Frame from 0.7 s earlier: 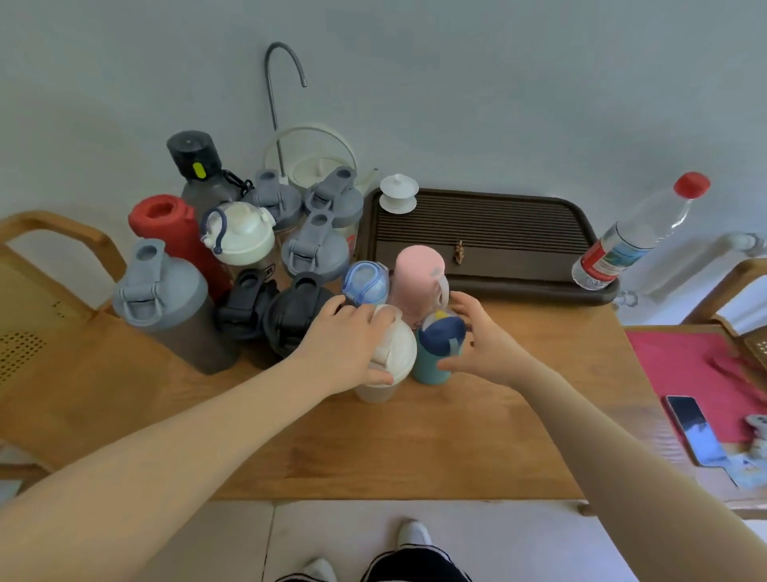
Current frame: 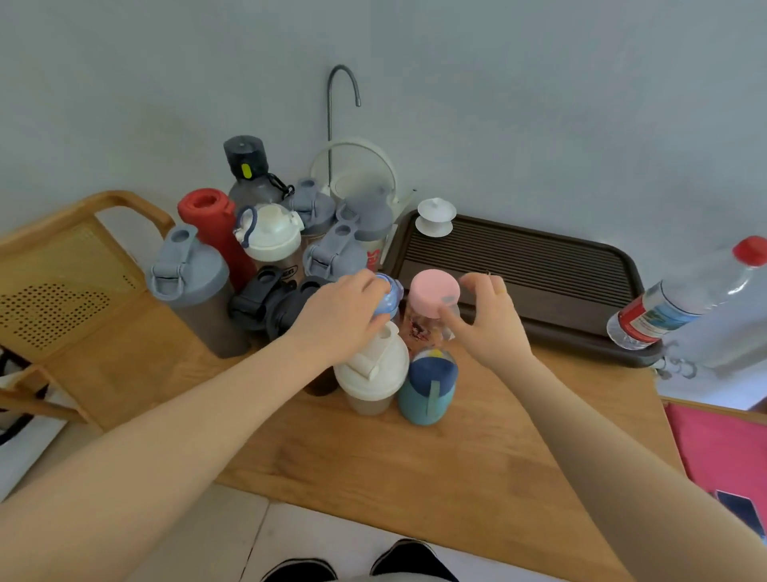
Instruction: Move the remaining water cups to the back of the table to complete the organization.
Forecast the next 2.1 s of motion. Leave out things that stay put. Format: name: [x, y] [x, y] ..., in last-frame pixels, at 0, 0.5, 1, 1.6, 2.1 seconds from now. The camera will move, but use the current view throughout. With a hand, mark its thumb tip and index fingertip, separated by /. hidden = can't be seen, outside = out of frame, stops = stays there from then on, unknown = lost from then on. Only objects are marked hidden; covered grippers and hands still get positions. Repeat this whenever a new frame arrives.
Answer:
pink-lidded clear bottle: [430, 307] [447, 316] [441, 308] [449, 309] [449, 309]
small clear bottle with light blue lid: [386, 298] [395, 300] [408, 301] [388, 289] [388, 289]
white shaker cup: [372, 370] [372, 370] [372, 370] [382, 368] [387, 359]
left hand: [389, 312]/[385, 283] [388, 299]/[392, 273] [406, 287]/[410, 265] [399, 397]/[405, 324] [378, 378]/[407, 317]
right hand: [439, 305]/[458, 279] [445, 317]/[443, 270] [430, 306]/[437, 262] [447, 367]/[460, 340] [417, 408]/[426, 357]

